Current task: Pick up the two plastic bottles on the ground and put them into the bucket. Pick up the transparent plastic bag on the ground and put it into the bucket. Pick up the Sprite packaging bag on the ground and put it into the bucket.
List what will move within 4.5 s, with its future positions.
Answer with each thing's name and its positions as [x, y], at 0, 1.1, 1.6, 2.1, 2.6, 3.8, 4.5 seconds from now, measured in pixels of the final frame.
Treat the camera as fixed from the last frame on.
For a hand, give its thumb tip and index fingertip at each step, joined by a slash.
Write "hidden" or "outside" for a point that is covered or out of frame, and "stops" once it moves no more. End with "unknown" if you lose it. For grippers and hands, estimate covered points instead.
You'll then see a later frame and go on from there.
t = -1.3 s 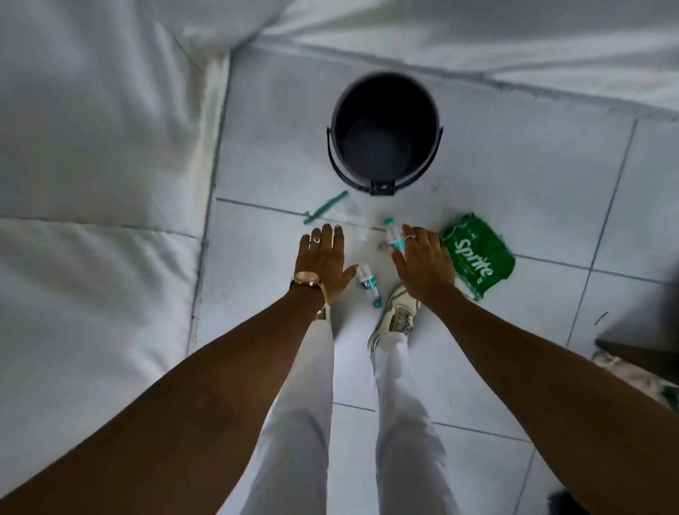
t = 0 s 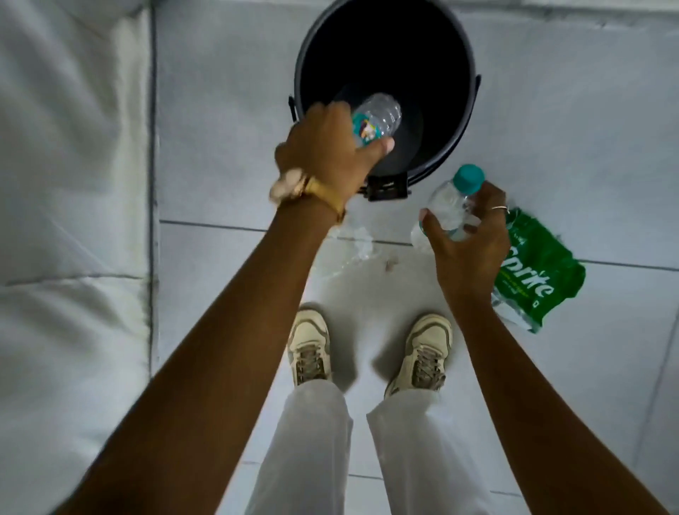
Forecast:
small clear plastic bottle with teal cap: [371, 120] [342, 150] [342, 150] hidden hidden hidden hidden
small clear plastic bottle with teal cap: [448, 207] [373, 124] [373, 124] hidden hidden hidden hidden
transparent plastic bag with green zip strip: [345, 247] [345, 247] [331, 267] [386, 89] [413, 129] hidden hidden
green Sprite packaging bag: [530, 272] [530, 272] [530, 272] [530, 272] [526, 269] [375, 89] [376, 114]
left hand: [394, 130]/[350, 115] [320, 239]/[295, 218] [330, 248]/[327, 246] [348, 85]/[333, 80] [407, 138]/[393, 102] [363, 144]/[326, 126] [365, 152]/[358, 132]
right hand: [427, 203]/[472, 177] [311, 232]/[313, 218] [346, 230]/[348, 223] [521, 66]/[512, 66] [464, 272]/[507, 252] [423, 135]/[394, 124] [407, 137]/[400, 94]

